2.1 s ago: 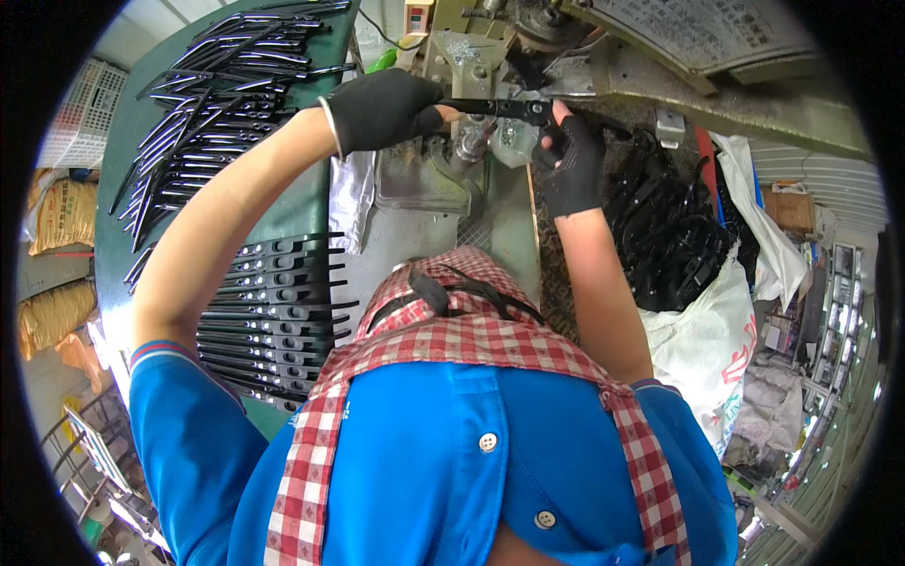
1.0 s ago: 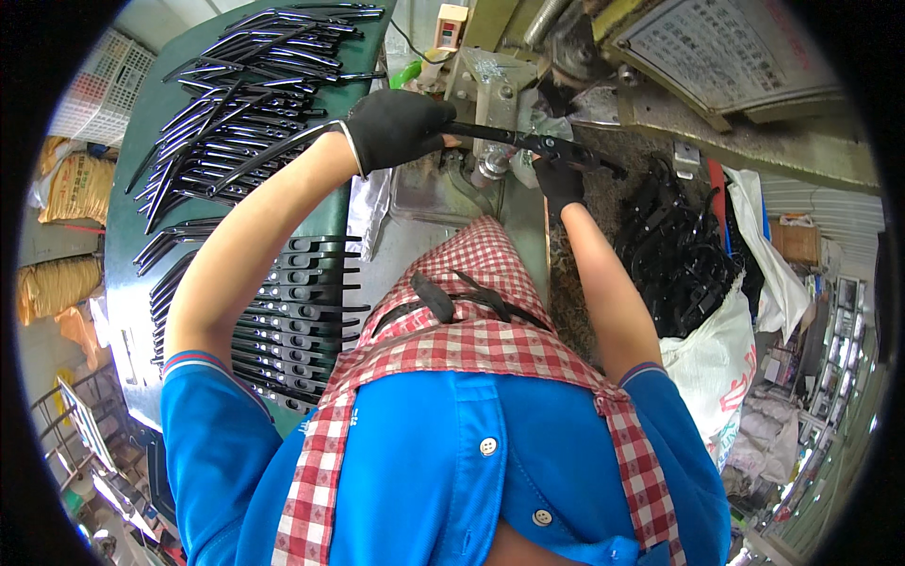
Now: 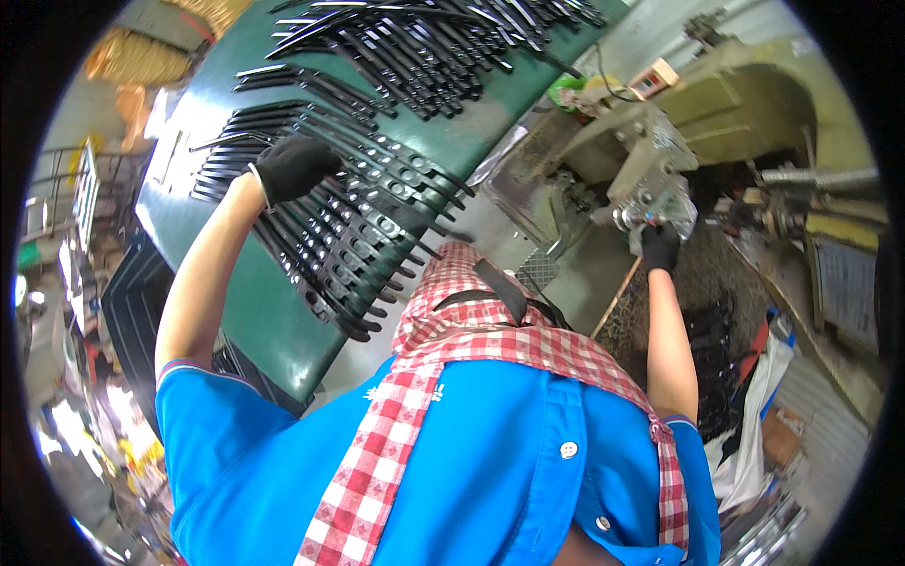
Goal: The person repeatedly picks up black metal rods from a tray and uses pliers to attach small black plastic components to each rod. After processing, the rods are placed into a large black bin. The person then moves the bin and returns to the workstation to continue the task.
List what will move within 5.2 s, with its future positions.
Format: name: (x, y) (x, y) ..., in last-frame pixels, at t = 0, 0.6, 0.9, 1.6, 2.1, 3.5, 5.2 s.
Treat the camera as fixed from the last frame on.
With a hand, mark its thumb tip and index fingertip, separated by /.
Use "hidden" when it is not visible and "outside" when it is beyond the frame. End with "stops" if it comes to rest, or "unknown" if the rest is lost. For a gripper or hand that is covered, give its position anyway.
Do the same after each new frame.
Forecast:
bent black metal rod: hidden hidden hidden (333, 80) (345, 61) (572, 147) (597, 115)
black plastic end piece: hidden hidden hidden hidden (691, 297) (664, 262) (698, 252)
left hand: (323, 171)/(329, 168) (274, 206)/(266, 188) (333, 117)/(332, 112) (317, 103)/(336, 86) (356, 71)/(370, 52) (622, 214)/(612, 183) (636, 185)/(649, 163)
right hand: (647, 226)/(649, 222) (706, 214)/(709, 209) (699, 218)/(699, 218) (700, 317)/(706, 312) (695, 305)/(702, 291) (660, 279)/(681, 261) (645, 223)/(651, 216)

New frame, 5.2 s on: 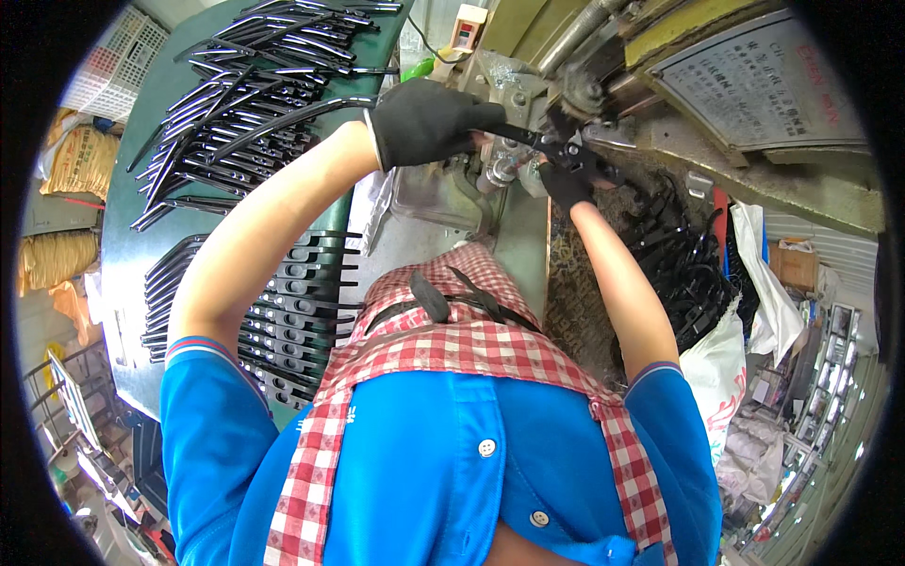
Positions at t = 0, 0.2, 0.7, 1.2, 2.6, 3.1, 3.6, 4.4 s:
bent black metal rod: (403, 108) (326, 162) (220, 343) (220, 330) hidden hidden hidden hidden
bent black metal rod: hidden hidden hidden hidden (379, 165) (362, 180) (369, 166) (386, 84)
black plastic end piece: (591, 161) (547, 166) (322, 351) (315, 357) hidden hidden hidden hidden
black plastic end piece: hidden hidden hidden hidden (588, 217) (566, 227) (569, 201) (568, 163)
left hand: (481, 144)/(484, 115) (417, 173)/(433, 152) (234, 332)/(236, 325) (224, 279)/(216, 269) (430, 186)/(423, 160) (457, 210)/(430, 192) (474, 189)/(447, 173) (493, 135)/(476, 118)
right hand: (538, 163)/(541, 152) (529, 147)/(533, 138) (540, 155)/(543, 153) (563, 130)/(562, 130) (582, 244)/(595, 219) (553, 244)/(564, 213) (551, 220)/(565, 193) (552, 180)/(572, 179)

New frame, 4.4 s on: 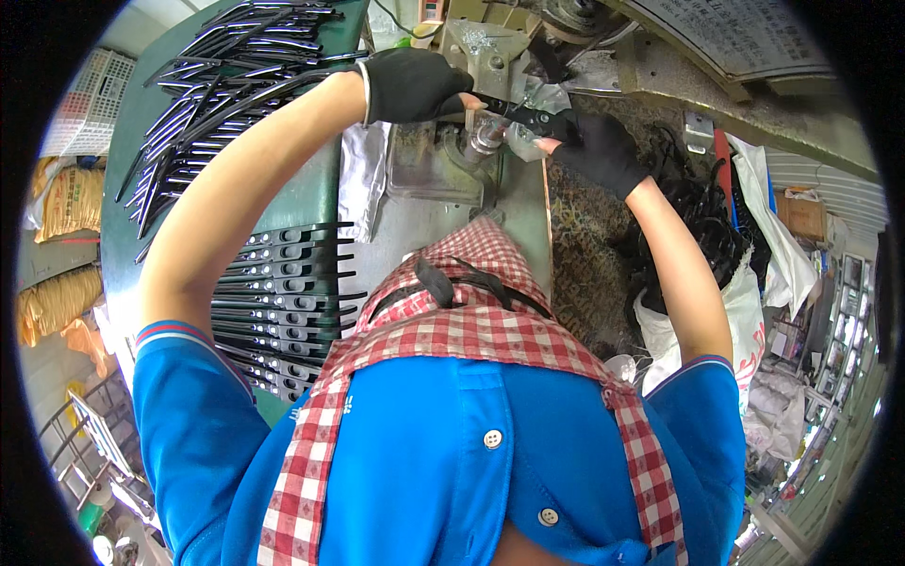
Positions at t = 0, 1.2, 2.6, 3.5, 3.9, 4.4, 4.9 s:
bent black metal rod: (353, 71) (355, 98) hidden hidden hidden hidden hidden
bent black metal rod: (187, 221) (187, 221) (191, 218) (344, 143) (385, 161) (371, 165) (385, 155)
black plastic end piece: (557, 127) (598, 106) hidden hidden hidden hidden hidden
black plastic end piece: hidden hidden hidden (628, 177) (613, 171) (587, 167) (569, 159)
left hand: (472, 106)/(453, 91) (469, 113)/(480, 87) (209, 225)/(209, 209) (380, 156)/(369, 138) (448, 179)/(418, 173) (442, 182)/(406, 171) (447, 178)/(413, 167)
right hand: (542, 146)/(564, 143) (527, 129)/(527, 119) (521, 122)/(525, 109) (664, 166)/(650, 162) (660, 169)/(637, 155) (607, 143)/(580, 147) (574, 144)/(561, 144)

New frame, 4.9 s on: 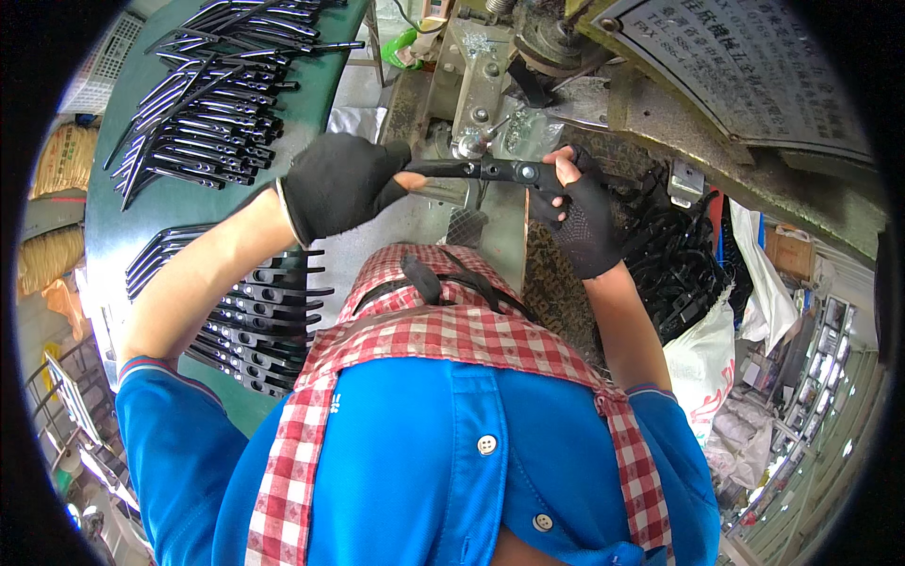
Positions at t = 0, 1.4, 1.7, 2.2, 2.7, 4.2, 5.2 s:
bent black metal rod: (346, 170) (329, 100) (327, 100) (328, 106) (198, 278) hidden hidden
bent black metal rod: hidden hidden hidden hidden hidden (220, 182) (261, 170)
black plastic end piece: (552, 178) (556, 147) (558, 149) (568, 142) (320, 259) hidden hidden
left hand: (420, 187)/(388, 171) (440, 122)/(429, 95) (429, 121)/(436, 97) (451, 126)/(458, 103) (237, 265)/(242, 252) (243, 193)/(250, 180) (296, 174)/(312, 151)
right hand: (560, 164)/(545, 162) (570, 133)/(551, 150) (529, 171)/(526, 168) (522, 144)/(524, 148) (518, 130)/(527, 128) (627, 187)/(643, 173) (637, 167)/(649, 166)

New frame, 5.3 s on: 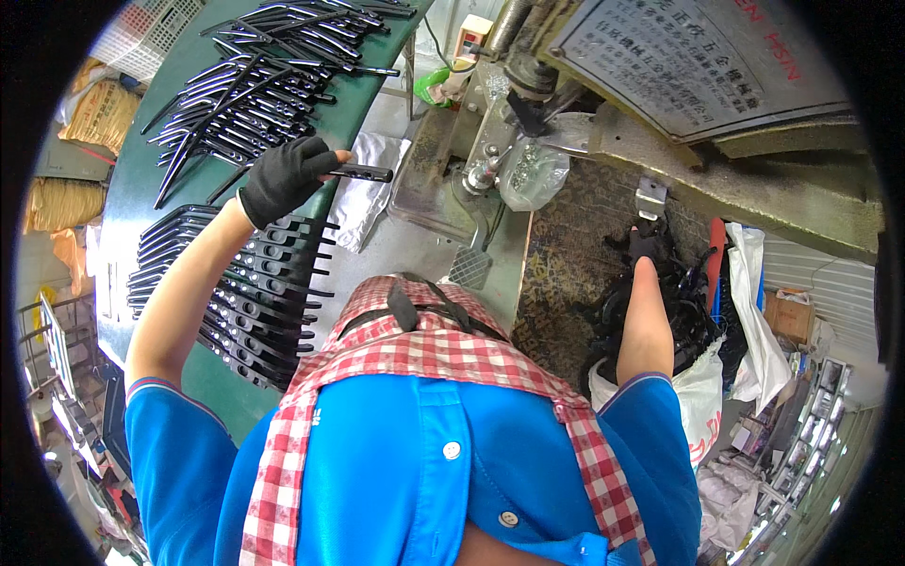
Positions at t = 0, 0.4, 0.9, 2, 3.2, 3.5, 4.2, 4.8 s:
bent black metal rod: (297, 163) (292, 179) (349, 167) (373, 99) (378, 98) (363, 117) (193, 273) hidden
black plastic end piece: hidden (635, 218) (549, 234) (566, 182) (559, 196) (576, 161) (287, 306) hidden
left hand: (325, 175)/(348, 155) (340, 192)/(351, 169) (435, 203)/(424, 183) (472, 151)/(464, 133) (452, 146)/(446, 129) (459, 146)/(484, 127) (206, 259)/(206, 244) (233, 116)/(236, 99)
right hand: (637, 230)/(652, 235) (629, 218)/(634, 214) (528, 246)/(539, 223) (532, 193)/(551, 176) (499, 233)/(502, 223) (536, 178)/(545, 180) (533, 183)/(539, 179) (552, 161)/(542, 173)

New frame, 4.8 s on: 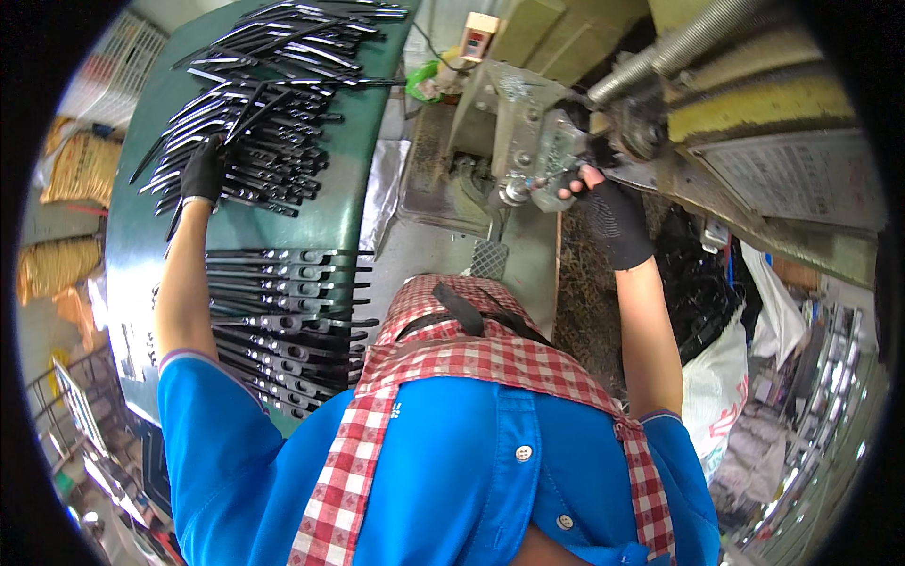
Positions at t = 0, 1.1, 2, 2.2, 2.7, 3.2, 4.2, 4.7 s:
bent black metal rod: (212, 167) (321, 204) (391, 226) (391, 221) (408, 192) (413, 135) (398, 132) (303, 216)
black plastic end piece: hidden hidden (579, 249) (576, 249) (590, 210) (597, 187) (599, 202) (493, 230)
left hand: (222, 154)/(222, 135) (336, 215)/(322, 198) (420, 248)/(384, 234) (428, 243)/(389, 226) (442, 209)/(409, 197) (456, 158)/(423, 139) (480, 168)/(469, 144) (362, 224)/(378, 208)
right hand: (583, 166)/(574, 178) (649, 223)/(658, 217) (570, 265)/(577, 235) (562, 271)/(569, 244) (570, 226)/(586, 204) (571, 202)/(586, 185) (540, 236)/(541, 230) (549, 176)/(558, 169)

